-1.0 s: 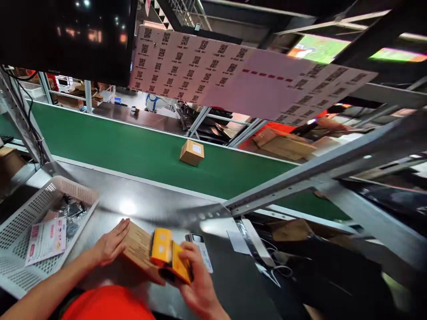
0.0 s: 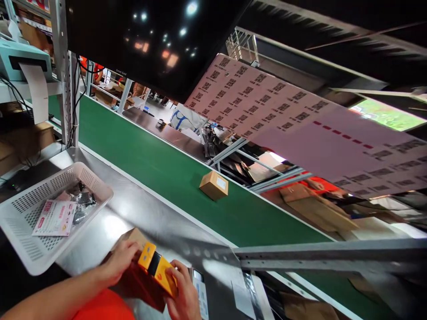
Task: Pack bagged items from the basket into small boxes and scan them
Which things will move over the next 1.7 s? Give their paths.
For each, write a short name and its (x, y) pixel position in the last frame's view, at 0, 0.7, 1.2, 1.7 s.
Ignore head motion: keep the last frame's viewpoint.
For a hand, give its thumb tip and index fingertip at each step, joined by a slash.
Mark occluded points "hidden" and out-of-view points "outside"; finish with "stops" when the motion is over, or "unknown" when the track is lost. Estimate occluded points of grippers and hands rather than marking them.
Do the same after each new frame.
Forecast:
small brown cardboard box: (137, 271) (136, 267) (136, 267) (147, 278)
left hand: (141, 241)/(144, 247) (123, 217)/(123, 225) (120, 224)/(117, 231) (136, 221)/(133, 232)
right hand: (173, 294)/(167, 272) (172, 298)/(156, 265) (164, 290)/(148, 258) (160, 287)/(148, 258)

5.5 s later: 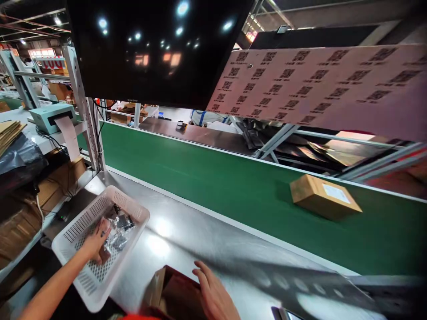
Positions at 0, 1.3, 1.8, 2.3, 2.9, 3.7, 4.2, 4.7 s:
small brown cardboard box: (175, 295) (187, 292) (187, 295) (201, 312) (191, 312) (184, 310) (183, 310) (190, 312)
bunch of clear-bagged items: (115, 231) hidden (130, 230) (201, 314) outside outside outside hidden
small clear bag with dark part: hidden hidden hidden (150, 271) (150, 271) (172, 283) hidden hidden
right hand: (207, 284)/(193, 272) (202, 280)/(188, 265) (203, 283)/(186, 263) (208, 291)/(197, 282) (207, 293)/(195, 285) outside/(223, 302) outside (202, 319)/(204, 315)

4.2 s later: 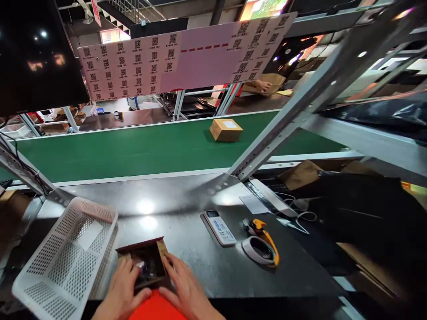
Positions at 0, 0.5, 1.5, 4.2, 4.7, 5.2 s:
small brown cardboard box: (144, 264) (147, 262) (142, 261) (161, 262) (151, 266) (151, 266)
yellow tape dispenser: (260, 244) (260, 244) (260, 244) (187, 264) (177, 264) (170, 262)
left hand: (145, 286)/(139, 273) (138, 259)/(133, 240) (137, 293)/(138, 280) (143, 246)/(147, 252) (131, 246)/(135, 254) (135, 250)/(140, 255)
right hand: (165, 287)/(162, 257) (158, 260)/(158, 256) (149, 273)/(148, 272) (202, 279)/(178, 260) (192, 272)/(169, 256) (187, 271)/(166, 255)

